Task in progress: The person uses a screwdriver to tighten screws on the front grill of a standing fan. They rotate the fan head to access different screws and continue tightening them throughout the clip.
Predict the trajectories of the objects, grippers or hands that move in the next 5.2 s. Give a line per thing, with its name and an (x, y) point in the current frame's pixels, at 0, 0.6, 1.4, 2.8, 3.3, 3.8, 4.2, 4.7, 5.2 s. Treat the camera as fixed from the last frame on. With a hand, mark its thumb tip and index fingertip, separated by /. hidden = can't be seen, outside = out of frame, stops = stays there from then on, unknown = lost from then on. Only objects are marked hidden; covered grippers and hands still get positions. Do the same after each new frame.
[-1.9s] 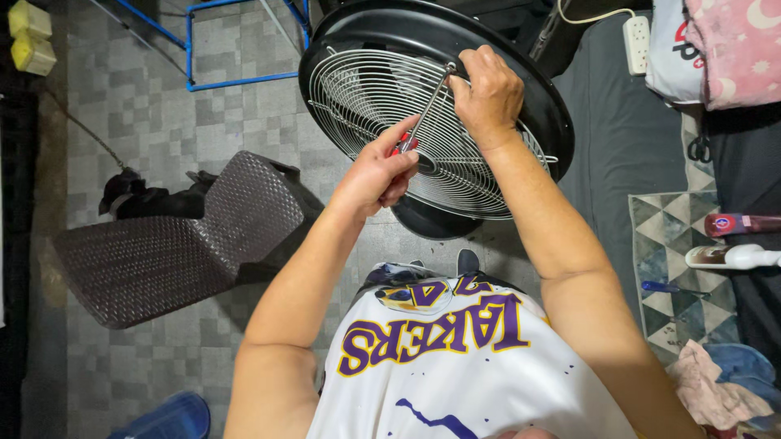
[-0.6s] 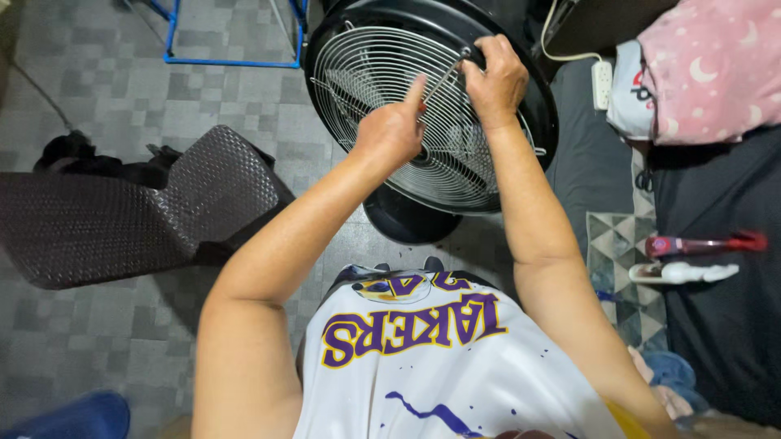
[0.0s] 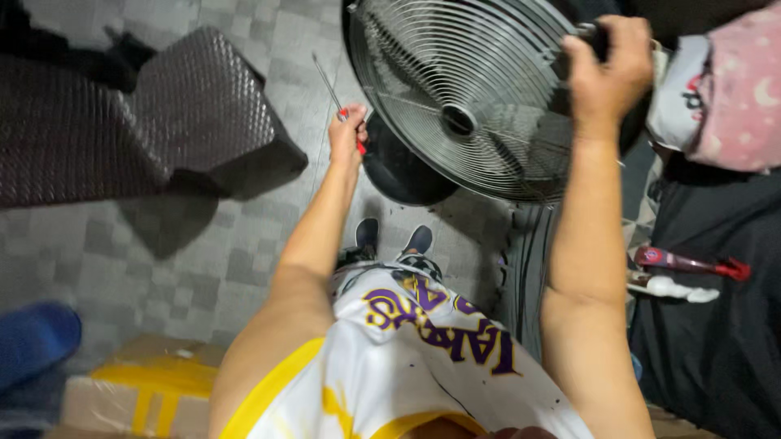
red-handled screwdriver: (342, 112) (368, 146) (386, 156) (404, 137) (400, 138) (399, 148) (399, 142) (403, 143) (397, 151)
black standing fan with wire grill: (470, 104) (457, 102) (459, 83) (515, 82) (505, 81) (501, 87) (505, 97) (498, 141) (498, 158)
left hand: (364, 106)/(358, 104) (359, 118)/(364, 114) (384, 139)/(386, 146) (418, 135)/(415, 137) (413, 138)/(408, 140) (415, 144)/(409, 146) (415, 140)/(407, 142) (419, 141)/(413, 143) (414, 149)/(413, 146)
right hand: (577, 49)/(599, 31) (579, 44)/(600, 28) (544, 13)/outside (550, 178)/(599, 190) (548, 179)/(599, 194) (550, 179)/(603, 189) (554, 177)/(603, 197) (450, 177)/(454, 170) (464, 177)/(462, 174)

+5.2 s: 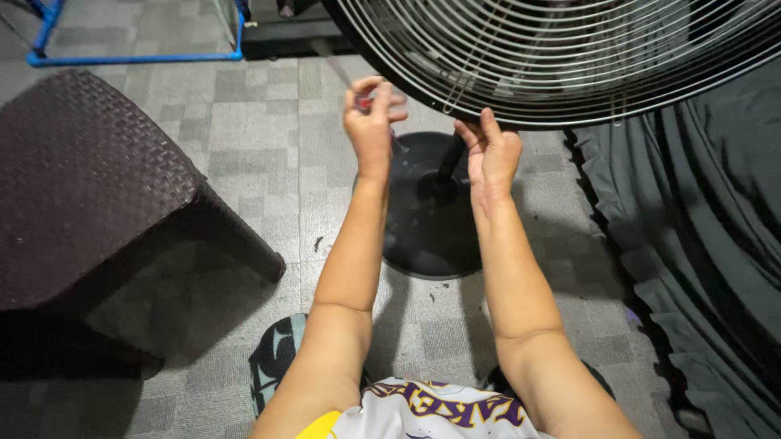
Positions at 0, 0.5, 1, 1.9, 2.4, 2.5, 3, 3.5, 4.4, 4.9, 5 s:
red-handled screwdriver: (362, 102) (399, 123) (406, 150) (445, 162) (411, 134) (416, 121) (386, 107) (384, 107) (417, 115) stops
black standing fan with wire grill: (537, 49) (537, 71) (537, 72) (533, 68) (537, 77) (537, 78) (531, 102) (525, 105) (534, 85) stops
left hand: (388, 88)/(385, 86) (424, 113)/(426, 103) (429, 138)/(417, 108) (441, 156)/(441, 117) (431, 117)/(425, 112) (442, 107)/(437, 112) (412, 93)/(418, 94) (410, 93)/(414, 91) (451, 105)/(421, 79) (448, 108)/(415, 72) (446, 107)/(418, 74)
right hand: (488, 112)/(481, 112) (483, 112)/(480, 110) (486, 111)/(474, 115) (507, 116)/(478, 117) (521, 116)/(493, 113) (521, 114)/(493, 109) (520, 105)/(494, 98) (497, 111)/(484, 111) (485, 106)/(490, 99) (475, 107)/(491, 101) (474, 107)/(493, 99)

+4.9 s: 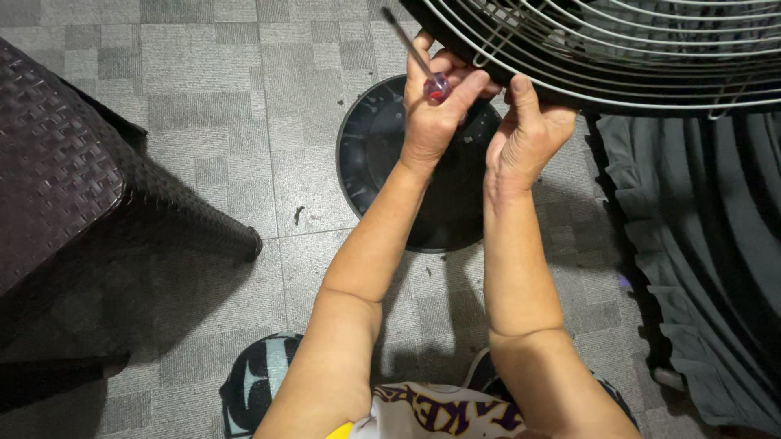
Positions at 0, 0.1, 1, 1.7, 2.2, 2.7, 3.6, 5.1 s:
red-handled screwdriver: (436, 85) (433, 84) (425, 81) (416, 73) (401, 52) outside (368, 6) (340, 15)
black standing fan with wire grill: (604, 49) (603, 50) (607, 44) (617, 57) outside outside outside outside
left hand: (482, 77)/(440, 22) (478, 76)/(444, 24) (470, 70)/(443, 30) (456, 67)/(456, 18) (435, 40)/(439, 28) outside outside outside
right hand: (517, 77)/(539, 69) (517, 78)/(542, 67) (520, 81)/(527, 59) (543, 75)/(549, 59) (540, 90)/(544, 66) (534, 99)/(536, 83) (477, 52)/(485, 32) (621, 23)/(612, 34)

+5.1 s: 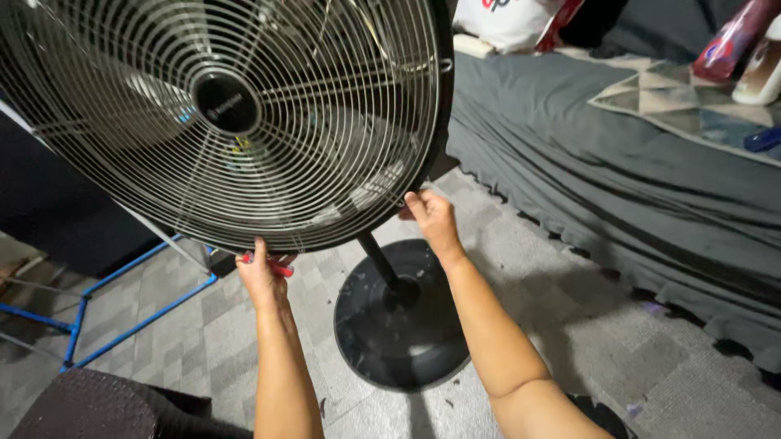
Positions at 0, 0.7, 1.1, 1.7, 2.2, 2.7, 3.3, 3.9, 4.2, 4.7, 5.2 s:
red-handled screwdriver: (254, 261) (257, 259) (268, 255) (261, 255) (205, 255) (153, 217) (146, 209) (158, 208) (149, 208) (148, 203) (164, 199)
black standing fan with wire grill: (227, 104) (232, 105) (244, 101) (269, 89) (299, 92) (295, 98) (298, 96) (316, 88) (315, 87) (309, 87) (316, 91)
left hand: (258, 238)/(250, 237) (263, 236)/(259, 235) (278, 236)/(262, 238) (262, 238)/(242, 235) (215, 238)/(205, 235) (175, 204)/(170, 206) (171, 196)/(161, 199) (177, 194)/(169, 200) (175, 196)/(165, 202) (173, 195)/(155, 195) (188, 191)/(158, 191)
right hand: (407, 190)/(410, 195) (437, 98)/(458, 85) (453, 87)/(464, 88) (463, 95)/(470, 90) (486, 103)/(486, 88) (480, 113)/(478, 97) (477, 121)/(485, 103) (392, 235)/(391, 230) (392, 230)/(396, 216) (390, 230)/(388, 222) (389, 232)/(390, 224)

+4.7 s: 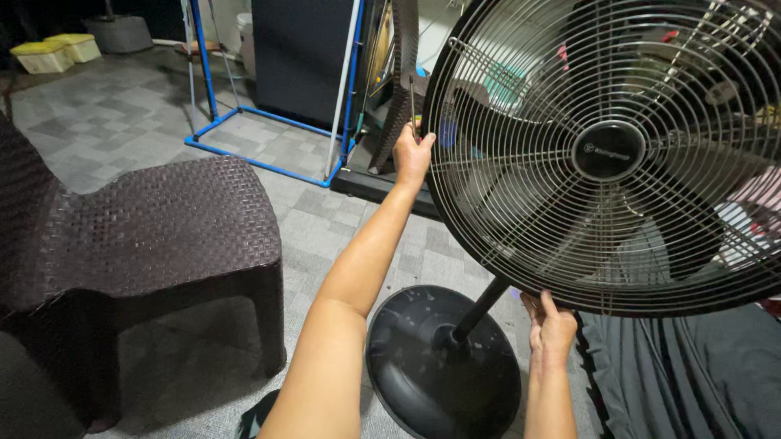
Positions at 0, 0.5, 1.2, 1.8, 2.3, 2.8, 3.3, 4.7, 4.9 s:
red-handled screwdriver: (415, 124) (424, 130) (455, 251) (470, 256) (469, 253) (463, 272) (444, 261) (554, 363) (603, 409)
black standing fan with wire grill: (609, 151) (610, 157) (581, 228) (571, 249) (572, 251) (537, 212) (495, 200) (566, 272) (566, 272)
left hand: (433, 134)/(422, 124) (443, 139)/(427, 123) (468, 235)/(471, 235) (489, 247)/(491, 239) (489, 244)/(486, 240) (477, 257)/(482, 250) (454, 245)/(452, 240) (545, 371)/(545, 359) (606, 430)/(604, 409)
right hand: (546, 293)/(547, 285) (542, 293)/(547, 287) (557, 281)/(564, 274) (560, 280)/(565, 276) (556, 278)/(562, 274) (524, 286)/(524, 283) (558, 325)/(555, 319) (546, 356)/(539, 358) (601, 406)/(590, 394)

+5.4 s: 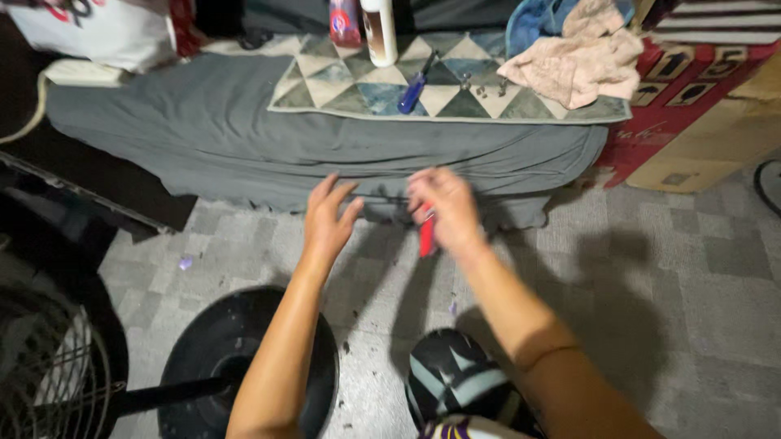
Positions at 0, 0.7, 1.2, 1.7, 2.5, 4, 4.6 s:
red-handled screwdriver: (427, 222) (487, 63) (467, 61) (512, 50) (389, 183) outside (135, 427)
small metal clip with screw: hidden hidden (474, 84) (483, 44) (358, 177) outside outside
left hand: (362, 202)/(355, 183) (432, 105)/(433, 92) (433, 101)/(433, 87) (430, 102)/(429, 88) (361, 188)/(344, 172) outside outside
right hand: (419, 183)/(416, 182) (482, 75)/(480, 74) (465, 75)/(465, 74) (489, 39)/(485, 43) (367, 167)/(362, 172) outside (92, 428)/(89, 427)

